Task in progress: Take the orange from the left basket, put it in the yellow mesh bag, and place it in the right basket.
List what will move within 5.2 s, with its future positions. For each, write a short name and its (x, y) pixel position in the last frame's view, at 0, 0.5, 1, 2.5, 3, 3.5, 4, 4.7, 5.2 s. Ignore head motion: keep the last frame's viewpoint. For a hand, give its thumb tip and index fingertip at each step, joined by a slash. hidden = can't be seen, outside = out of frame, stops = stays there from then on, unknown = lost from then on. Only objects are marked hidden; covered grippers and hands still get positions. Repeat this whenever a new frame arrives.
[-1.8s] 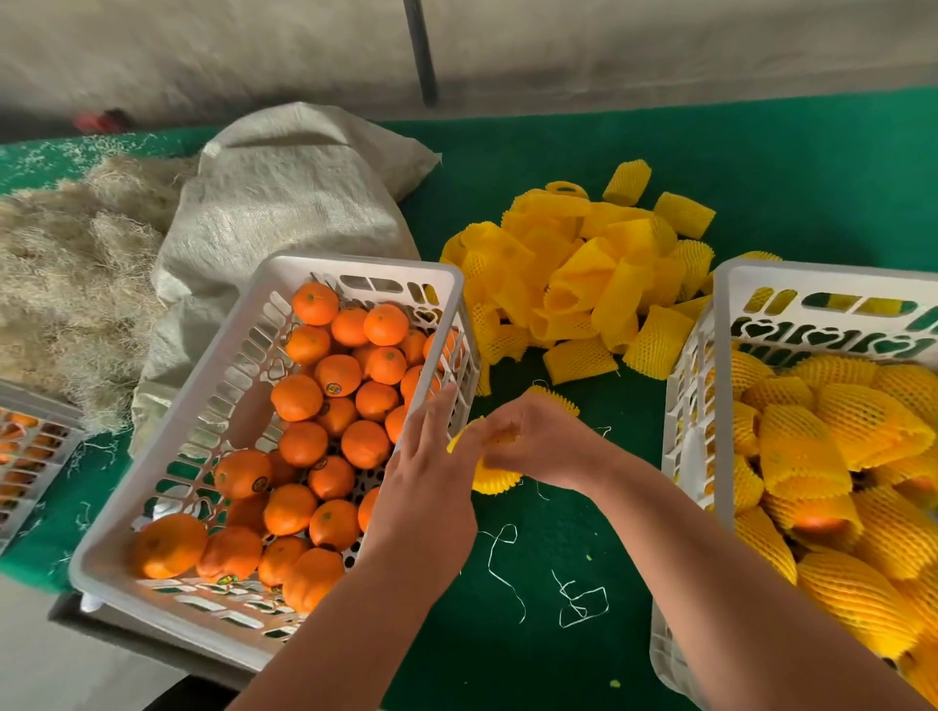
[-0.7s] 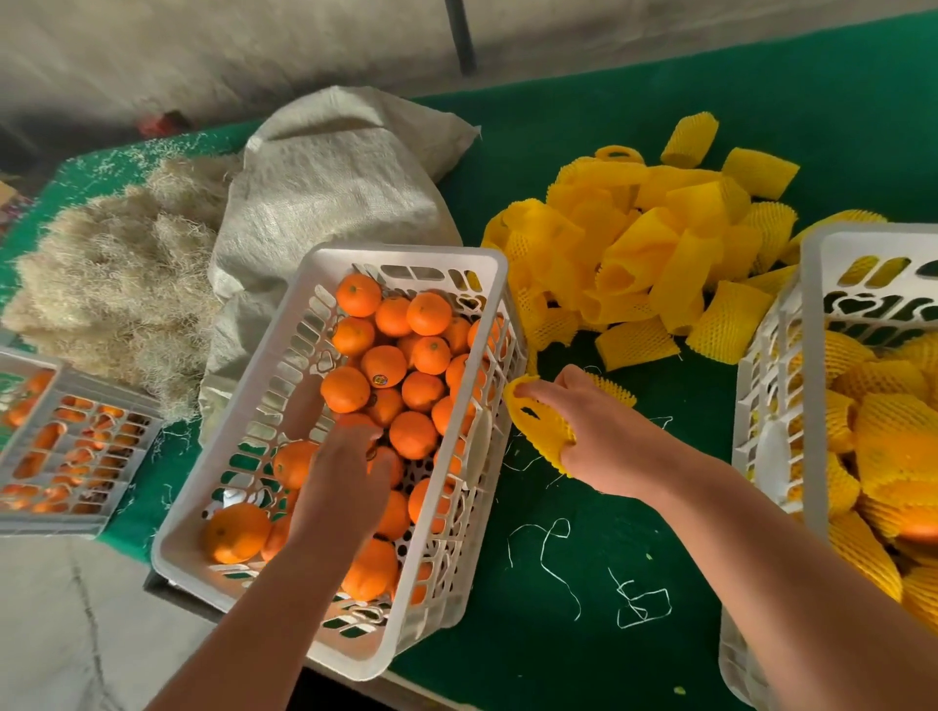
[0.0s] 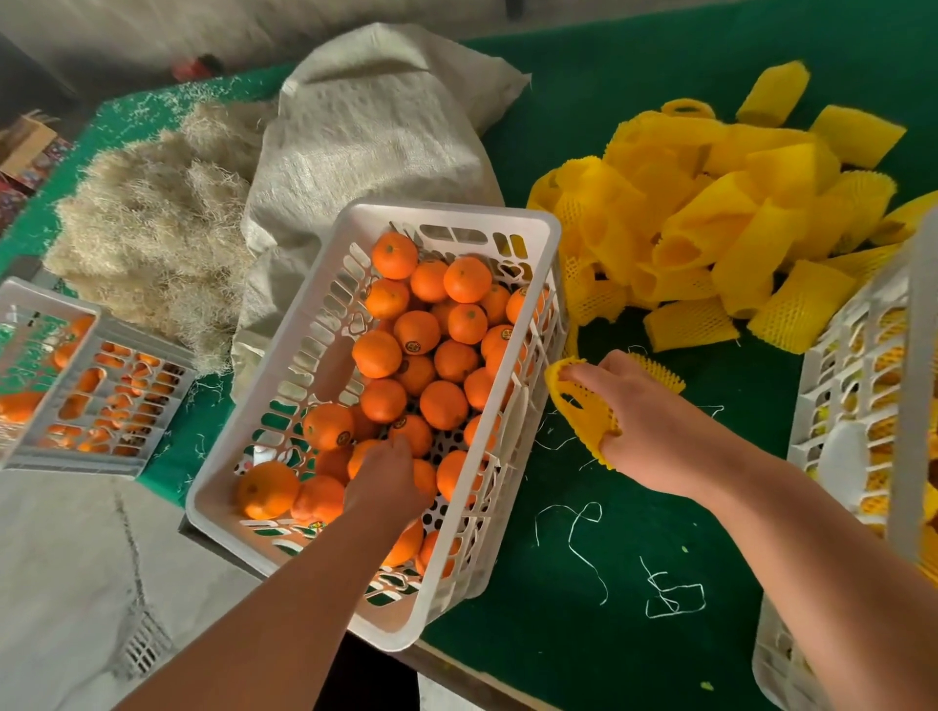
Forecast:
orange: (416, 481) (409, 454) (607, 425) (548, 359) (531, 349) (562, 374) (604, 356) (566, 418) outside
yellow foam mesh sleeve: (583, 409) (582, 408) (564, 359) (555, 355) (525, 350) (560, 365) (584, 357) (556, 414) outside
left hand: (430, 491)/(409, 459) (428, 474)/(394, 435) (630, 457)/(588, 387) (582, 380)/(521, 349) (551, 383)/(506, 322) (563, 412)/(533, 355) (502, 361)/(502, 345) (601, 430)/(544, 354) (538, 541)/(531, 466)
right hand: (594, 437)/(560, 370) (595, 432)/(558, 368) (563, 421)/(559, 346) (556, 386)/(559, 322) (564, 412)/(553, 322) (548, 387)/(586, 287) (559, 391)/(613, 278) (578, 389)/(564, 350) outside

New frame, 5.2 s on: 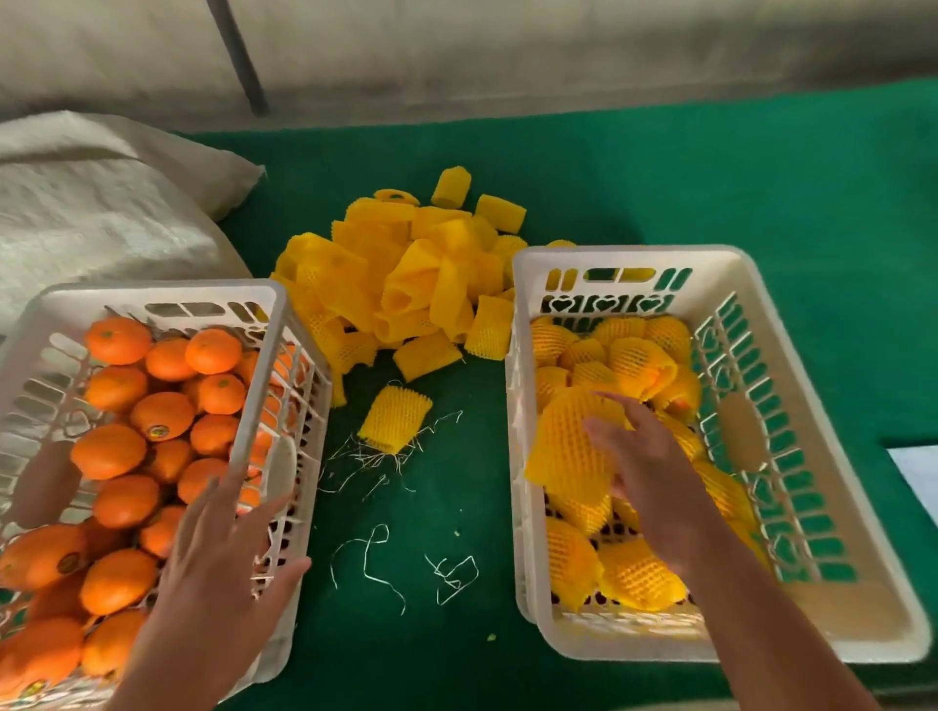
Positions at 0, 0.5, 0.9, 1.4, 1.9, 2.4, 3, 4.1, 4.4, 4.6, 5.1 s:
orange: (577, 443) (634, 505) (682, 511) (708, 515) (721, 538) hidden hidden hidden hidden hidden hidden
yellow foam mesh sleeve: (577, 443) (634, 504) (681, 511) (708, 515) (716, 531) (716, 531) hidden hidden hidden hidden hidden
yellow foam mesh sleeve: (394, 419) (394, 419) (394, 419) (394, 419) (394, 419) (394, 419) (384, 420) (362, 497) (350, 505) (358, 500) (365, 501)
left hand: (305, 568)/(288, 502) (270, 561)/(232, 476) (217, 590)/(240, 482) (216, 592)/(240, 483) (210, 596)/(238, 481) (208, 597)/(215, 478) (223, 576)/(223, 470) (331, 531)/(342, 513) (319, 528)/(319, 495) (255, 503)/(259, 485) (163, 660)/(165, 597)
right hand: (575, 437)/(584, 394) (611, 523)/(629, 460) (659, 525)/(691, 474) (674, 520)/(715, 472) (714, 510)/(722, 478) (404, 450)/(401, 422) (366, 444)/(382, 428) (349, 493)/(343, 481) (351, 524)/(320, 477) stops

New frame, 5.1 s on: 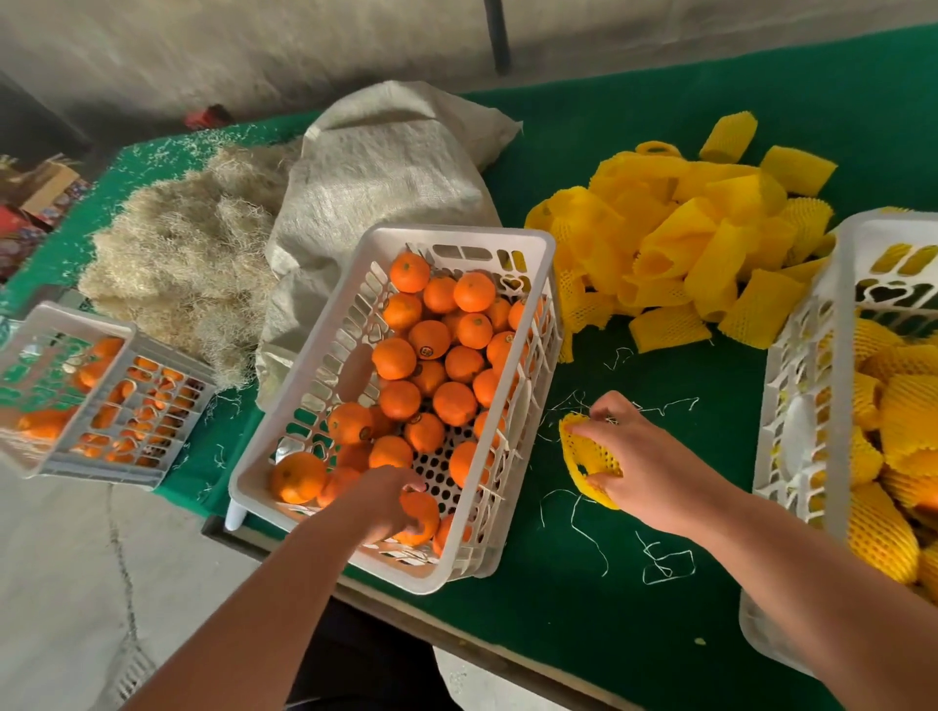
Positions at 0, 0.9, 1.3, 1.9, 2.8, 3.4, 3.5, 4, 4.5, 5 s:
orange: (415, 516) (488, 382) (625, 416) (592, 435) (570, 431) (573, 413) (581, 416) (570, 402) (601, 409) (625, 404)
yellow foam mesh sleeve: (589, 459) (590, 445) (611, 480) (588, 433) (586, 434) (592, 411) (600, 408) (571, 366) (592, 376) (598, 391)
left hand: (420, 528)/(421, 482) (492, 386)/(486, 358) (638, 406)/(609, 403) (600, 418)/(591, 426) (596, 420)/(556, 433) (608, 422)/(550, 409) (615, 424)/(557, 394) (598, 418)/(552, 392) (599, 439)/(576, 399) (633, 462)/(579, 388)
right hand: (583, 479)/(567, 423) (584, 465)/(576, 410) (585, 440)/(607, 419) (570, 461)/(575, 398) (595, 454)/(580, 396) (610, 424)/(610, 386) (625, 413)/(631, 381) (613, 409)/(618, 427) (595, 427)/(625, 386) (604, 403)/(621, 367)

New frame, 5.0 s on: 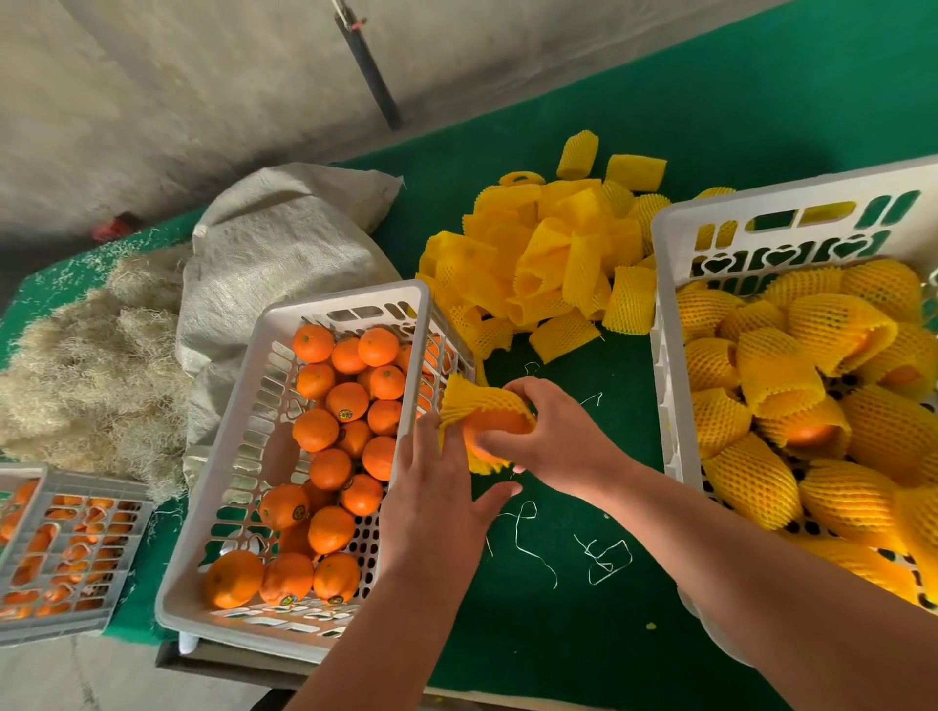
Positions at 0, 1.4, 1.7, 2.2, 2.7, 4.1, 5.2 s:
orange: (494, 428) (516, 402) (518, 401) (492, 406) (465, 419) (708, 313) (683, 320)
yellow foam mesh sleeve: (482, 418) (506, 400) (510, 397) (485, 404) (465, 419) (706, 310) (708, 312)
left hand: (518, 478)/(459, 421) (517, 475)/(486, 414) (537, 482)/(519, 430) (515, 417)/(497, 408) (495, 438)/(453, 408) (468, 530)/(445, 478) (408, 526)/(397, 505)
right hand: (474, 432)/(495, 391) (497, 401)/(523, 371) (506, 390)/(519, 368) (494, 392)/(490, 386) (482, 410)/(473, 395) (690, 329)/(747, 294) (642, 397)/(672, 349)

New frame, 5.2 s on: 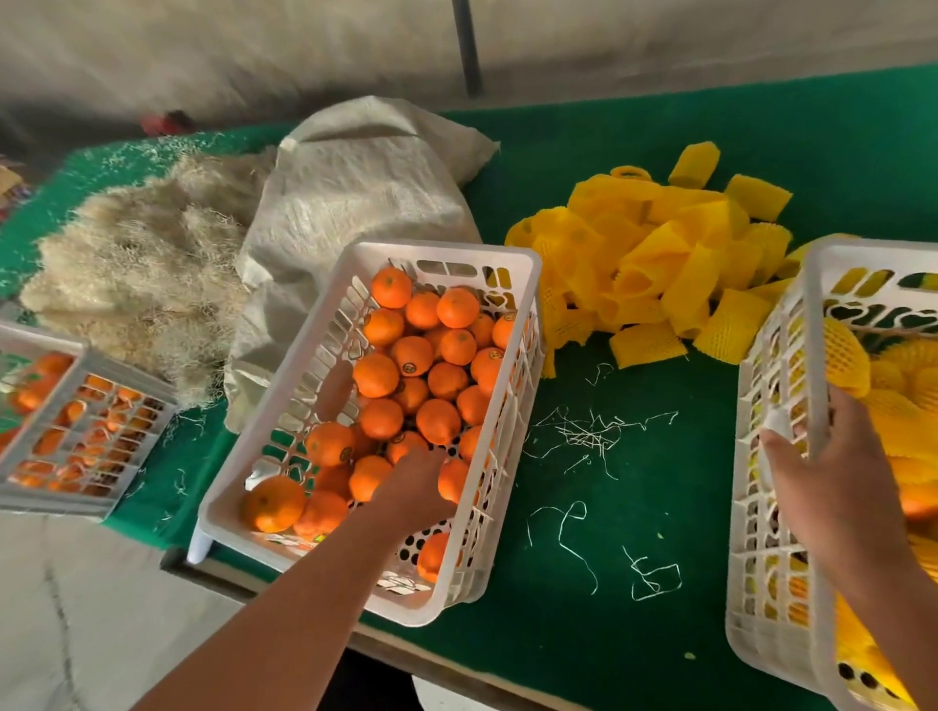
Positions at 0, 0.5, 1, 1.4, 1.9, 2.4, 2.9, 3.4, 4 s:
orange: (453, 479) (444, 438) (542, 396) (565, 427) (564, 422) (586, 473) (622, 615) (601, 610) (607, 633)
yellow foam mesh sleeve: (632, 311) (632, 311) (632, 311) (632, 311) (639, 312) (630, 409) (620, 479) (623, 532) (616, 494)
left hand: (461, 496)/(451, 472) (469, 448)/(429, 432) (566, 432)/(524, 373) (576, 472)/(561, 405) (577, 471)/(561, 404) (590, 512)/(596, 426) (575, 614)/(657, 532) (550, 591)/(604, 541) (567, 658)/(613, 564)
right hand: (765, 429)/(814, 387) (762, 430)/(814, 388) (746, 423)/(783, 370) (605, 360)/(599, 339) (617, 352)/(623, 351) (623, 426)/(637, 435) (647, 531)/(648, 529) (640, 583)/(637, 557) (614, 507)/(620, 482)

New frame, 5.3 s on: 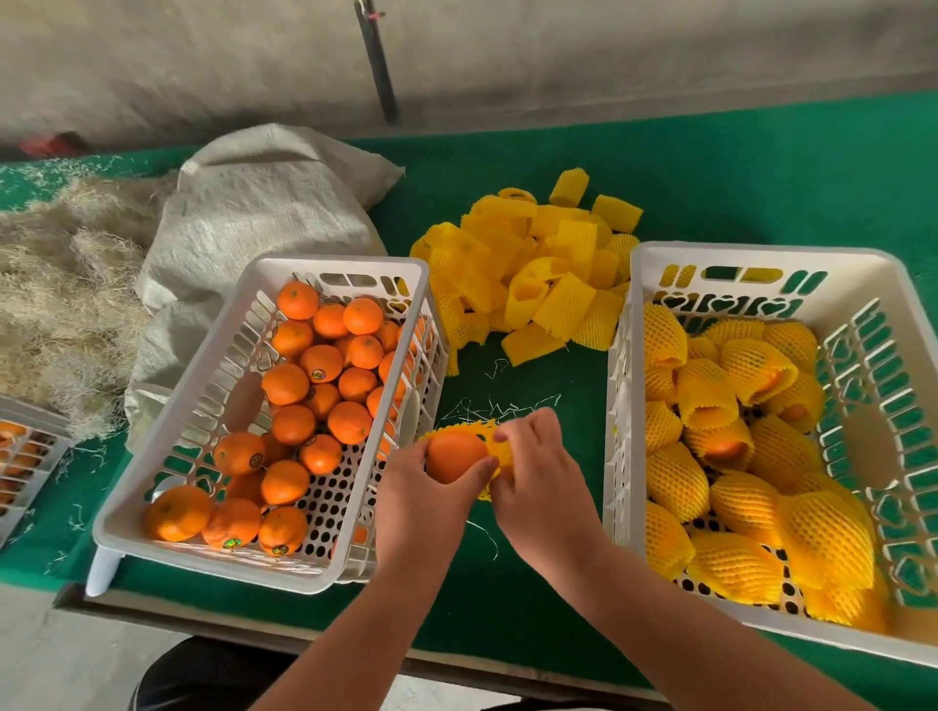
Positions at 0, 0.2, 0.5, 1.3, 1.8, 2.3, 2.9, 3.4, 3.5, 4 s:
orange: (456, 456) (460, 458) (453, 459) (453, 451) (458, 449) (478, 433) (499, 430) (475, 446) (487, 447) (673, 388)
yellow foam mesh sleeve: (484, 449) (484, 441) (466, 431) (466, 438) (469, 437) (474, 428) (496, 430) (476, 444) (488, 446) (672, 389)
left hand: (496, 458)/(441, 434) (503, 466)/(443, 426) (491, 461)/(438, 434) (468, 485)/(424, 435) (470, 486)/(430, 433) (483, 474)/(442, 433) (450, 464)/(451, 456) (477, 440)/(464, 425) (496, 449)/(471, 414) (420, 493)/(412, 449)
right hand: (492, 470)/(495, 438) (507, 454)/(501, 440) (492, 448)/(491, 453) (430, 490)/(491, 366) (435, 483)/(490, 378) (443, 443)/(504, 388) (484, 447)/(523, 391) (488, 482)/(532, 380) (510, 444)/(525, 402) (681, 384)/(681, 369)

